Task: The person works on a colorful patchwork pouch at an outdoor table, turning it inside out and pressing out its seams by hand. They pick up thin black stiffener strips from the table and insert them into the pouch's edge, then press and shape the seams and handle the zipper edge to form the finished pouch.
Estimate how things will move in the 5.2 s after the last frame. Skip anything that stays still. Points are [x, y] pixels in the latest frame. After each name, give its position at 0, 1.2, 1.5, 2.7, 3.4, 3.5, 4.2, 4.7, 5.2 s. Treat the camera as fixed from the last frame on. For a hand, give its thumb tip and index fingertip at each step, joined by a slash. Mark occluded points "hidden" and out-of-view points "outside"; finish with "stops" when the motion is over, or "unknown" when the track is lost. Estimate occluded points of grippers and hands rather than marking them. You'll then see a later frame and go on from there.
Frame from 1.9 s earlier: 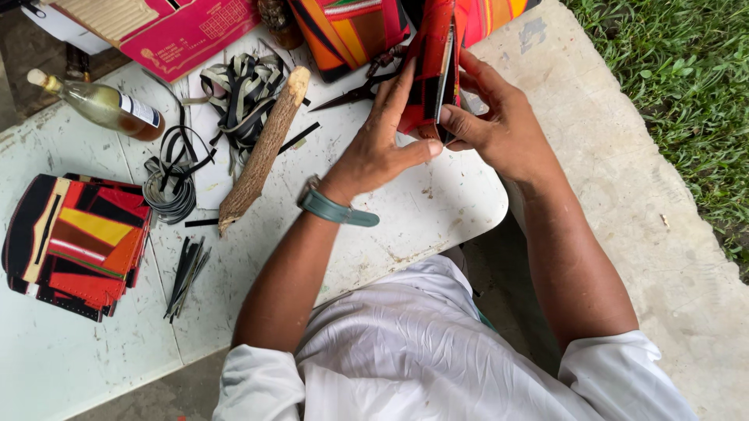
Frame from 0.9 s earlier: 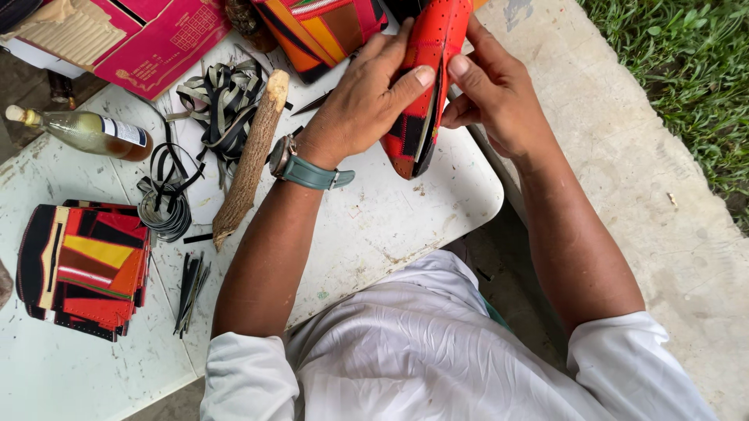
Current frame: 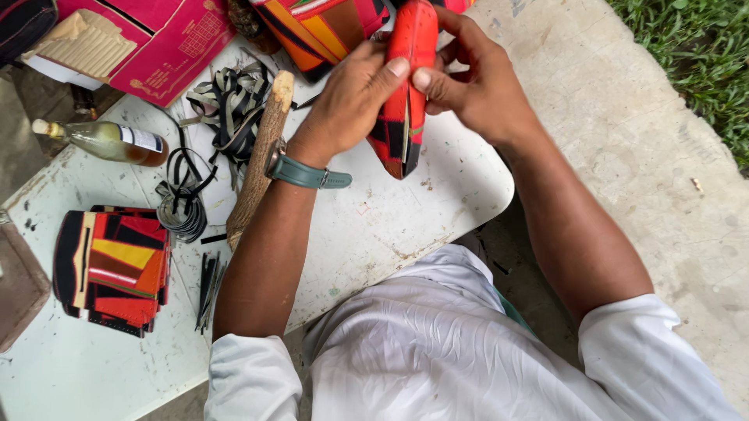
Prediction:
red and black patchwork pouch: [405, 88] [396, 86] [400, 89] [411, 115] [433, 107] [433, 115] [457, 124] [450, 121] [446, 121]
left hand: [403, 64]/[412, 63] [386, 77]/[390, 37] [387, 112]/[376, 55] [336, 68]/[354, 76] [435, 93]/[426, 10] [437, 89]/[431, 4] [461, 122]/[445, 22] [454, 133]/[437, 34] [447, 135]/[430, 41]
right hand: [416, 80]/[429, 15] [409, 97]/[423, 12] [397, 120]/[427, 9] [406, 360]/[386, 358] [435, 130]/[468, 30] [449, 102]/[464, 29] [474, 139]/[493, 50] [527, 154]/[599, 39] outside

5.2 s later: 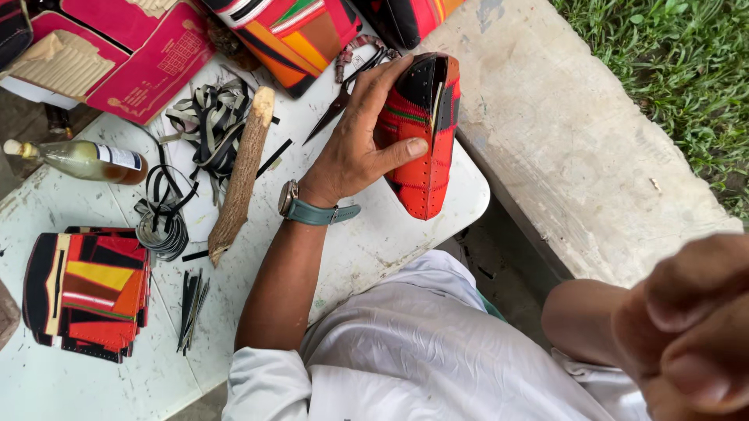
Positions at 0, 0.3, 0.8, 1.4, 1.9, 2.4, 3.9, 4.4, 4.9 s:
left hand: [423, 147]/[403, 59] [421, 148]/[403, 58] [412, 146]/[378, 61] [412, 141]/[372, 59] [423, 130]/[393, 62] [426, 134]/[395, 73] [418, 122]/[400, 71] [413, 119]/[403, 74] [412, 119]/[401, 81]
right hand: outside [552, 189]/[603, 89] [435, 137]/[444, 77] [431, 133]/[434, 81] [435, 127]/[426, 101] [442, 119]/[427, 124] [436, 107]/[427, 87] [433, 104]/[424, 84] [430, 106]/[420, 92]

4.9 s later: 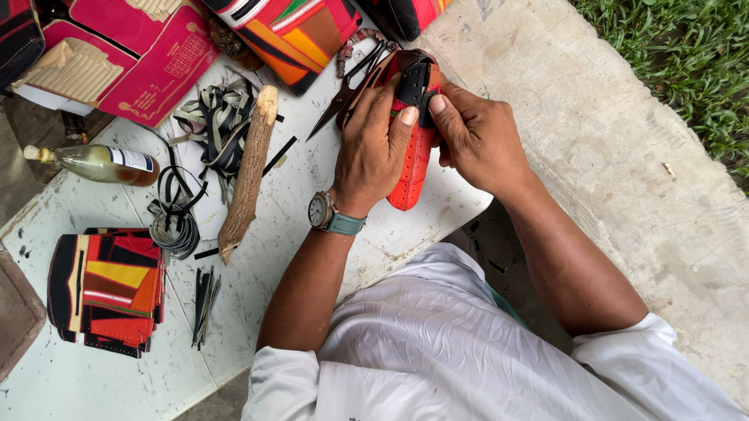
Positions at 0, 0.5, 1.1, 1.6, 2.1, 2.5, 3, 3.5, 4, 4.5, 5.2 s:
red and black patchwork pouch: [411, 124] [413, 125] [409, 125] [402, 119] [400, 123] [390, 125] [393, 131] [391, 124] [397, 124] [401, 122] [394, 109]
left hand: [413, 110]/[401, 72] [418, 116]/[402, 75] [414, 118]/[403, 78] [410, 118]/[393, 70] [412, 111]/[401, 71] [400, 95]/[394, 69] [402, 98]/[398, 76] [390, 85]/[394, 66] [402, 97]/[404, 74] [406, 89]/[404, 67] [394, 77]/[384, 41]
right hand: [431, 96]/[421, 83] [432, 97]/[420, 105] [428, 103]/[416, 104] [429, 107]/[427, 79] [435, 83]/[428, 82] [425, 92]/[419, 83] [422, 97]/[422, 88] [417, 83]/[419, 73] [417, 98]/[424, 75] [428, 94]/[426, 74] [426, 85]/[423, 74]

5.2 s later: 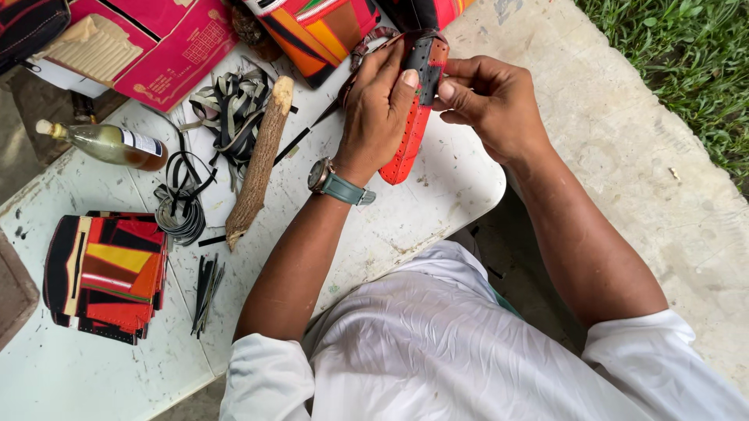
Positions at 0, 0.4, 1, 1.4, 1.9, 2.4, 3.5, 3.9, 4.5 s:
red and black patchwork pouch: [411, 105] [409, 100] [406, 101] [376, 68] [335, 161] [354, 156] [420, 100] [423, 95] [434, 91]
left hand: [413, 74]/[405, 39] [426, 79]/[425, 55] [435, 85]/[440, 49] [413, 102]/[417, 59] [366, 197]/[347, 136] [375, 186]/[367, 128] [446, 127]/[461, 66] [461, 135]/[464, 47] [460, 116]/[479, 55]
right hand: [444, 83]/[441, 73] [441, 91]/[443, 87] [456, 62]/[458, 65] [447, 64]/[455, 29] [368, 203]/[353, 161] [406, 160]/[391, 135] [469, 123]/[468, 101] [477, 104]/[473, 78] [481, 110]/[474, 84]

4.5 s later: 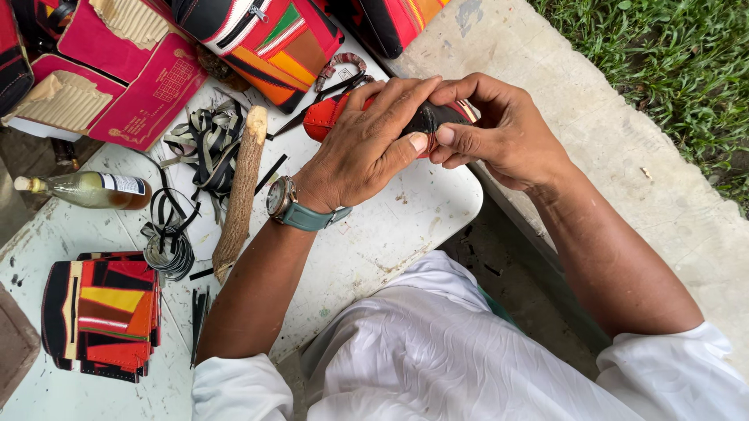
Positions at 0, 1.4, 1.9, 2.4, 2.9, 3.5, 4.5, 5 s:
red and black patchwork pouch: [396, 115] [395, 105] [386, 108] [380, 122] [392, 147] [404, 168] [393, 147] [389, 146]
left hand: [422, 139]/[435, 77] [407, 105]/[409, 45] [392, 99]/[390, 48] [373, 137]/[374, 76] [388, 196]/[396, 148] [425, 225]/[427, 181] [405, 208]/[406, 180] [388, 214]/[393, 187]
right hand: [444, 129]/[436, 102] [427, 93]/[424, 75] [414, 98]/[415, 90] [408, 130]/[399, 91] [443, 191]/[417, 147] [441, 228]/[431, 176] [445, 211]/[424, 171] [406, 214]/[398, 182]

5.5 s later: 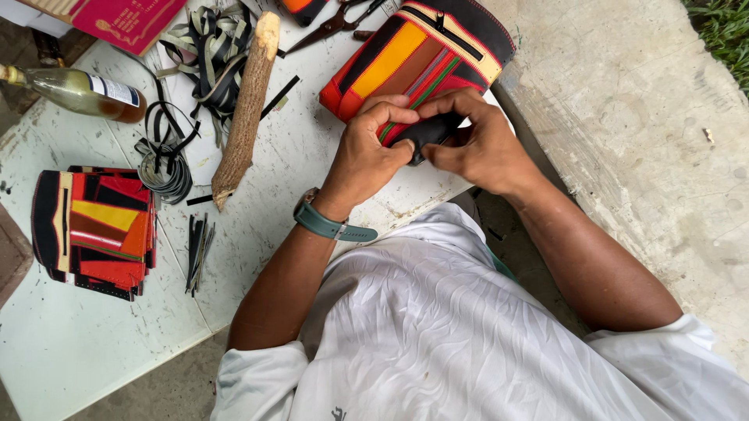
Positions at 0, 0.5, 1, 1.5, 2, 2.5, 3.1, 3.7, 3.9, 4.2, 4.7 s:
red and black patchwork pouch: [418, 70] [428, 69] [424, 55] [398, 39] [394, 37] [398, 34] [391, 25] [378, 26] [387, 22] [380, 30] [394, 32]
left hand: [408, 145]/[416, 118] [430, 148]/[444, 114] [430, 131]/[447, 89] [415, 83]/[408, 6] [417, 97]/[426, 28] [426, 92]/[438, 18] [409, 46]/outside [413, 33]/outside [411, 18]/outside [374, 33]/outside [359, 36]/[380, 19]
right hand: [430, 152]/[426, 114] [446, 147]/[445, 102] [436, 132]/[444, 82] [443, 78]/[438, 37] [439, 92]/[429, 50] [451, 75]/[440, 47] [455, 41]/[440, 15] [426, 32]/outside [438, 32]/outside [406, 51]/[411, 9] [524, 194]/[556, 93]

